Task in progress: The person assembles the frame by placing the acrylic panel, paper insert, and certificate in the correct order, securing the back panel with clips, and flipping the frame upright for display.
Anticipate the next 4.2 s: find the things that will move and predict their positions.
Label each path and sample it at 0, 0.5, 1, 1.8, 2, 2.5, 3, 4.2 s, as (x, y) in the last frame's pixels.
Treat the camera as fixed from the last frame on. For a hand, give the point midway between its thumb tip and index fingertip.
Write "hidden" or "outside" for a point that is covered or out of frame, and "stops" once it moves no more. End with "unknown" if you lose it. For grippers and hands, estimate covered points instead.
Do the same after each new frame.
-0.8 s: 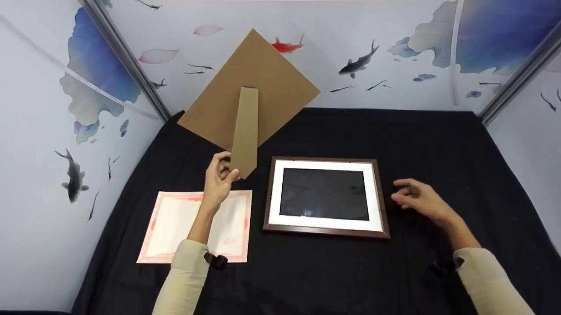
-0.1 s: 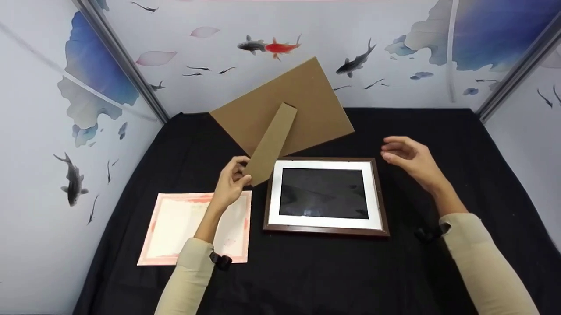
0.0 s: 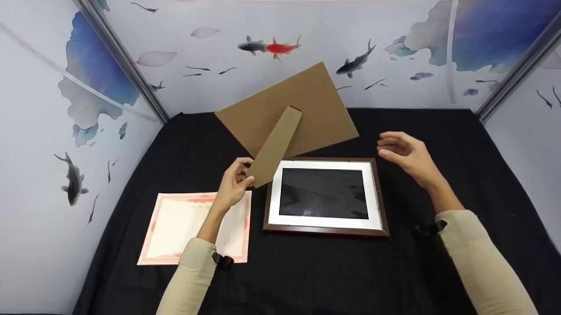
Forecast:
brown frame back panel with stand: (288, 119) (305, 127) (311, 128) (331, 147) (332, 152) (330, 162) (331, 169) (333, 184)
left hand: (259, 173) (268, 176) (268, 172) (278, 173) (278, 177) (278, 183) (279, 185) (283, 202)
right hand: (385, 148) (369, 144) (369, 146) (386, 168) (386, 174) (384, 184) (384, 192) (386, 201)

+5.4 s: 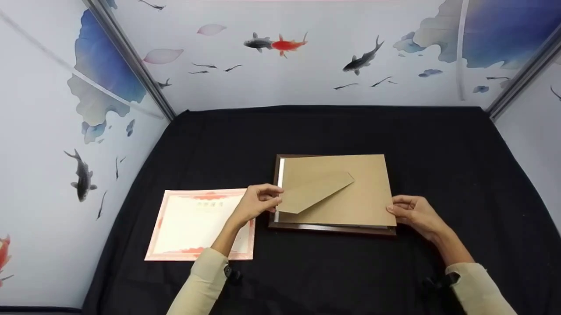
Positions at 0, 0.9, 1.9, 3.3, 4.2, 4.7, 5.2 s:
left hand: (287, 197) (277, 198) (276, 200) (278, 201) (280, 206) (279, 204) (278, 197)

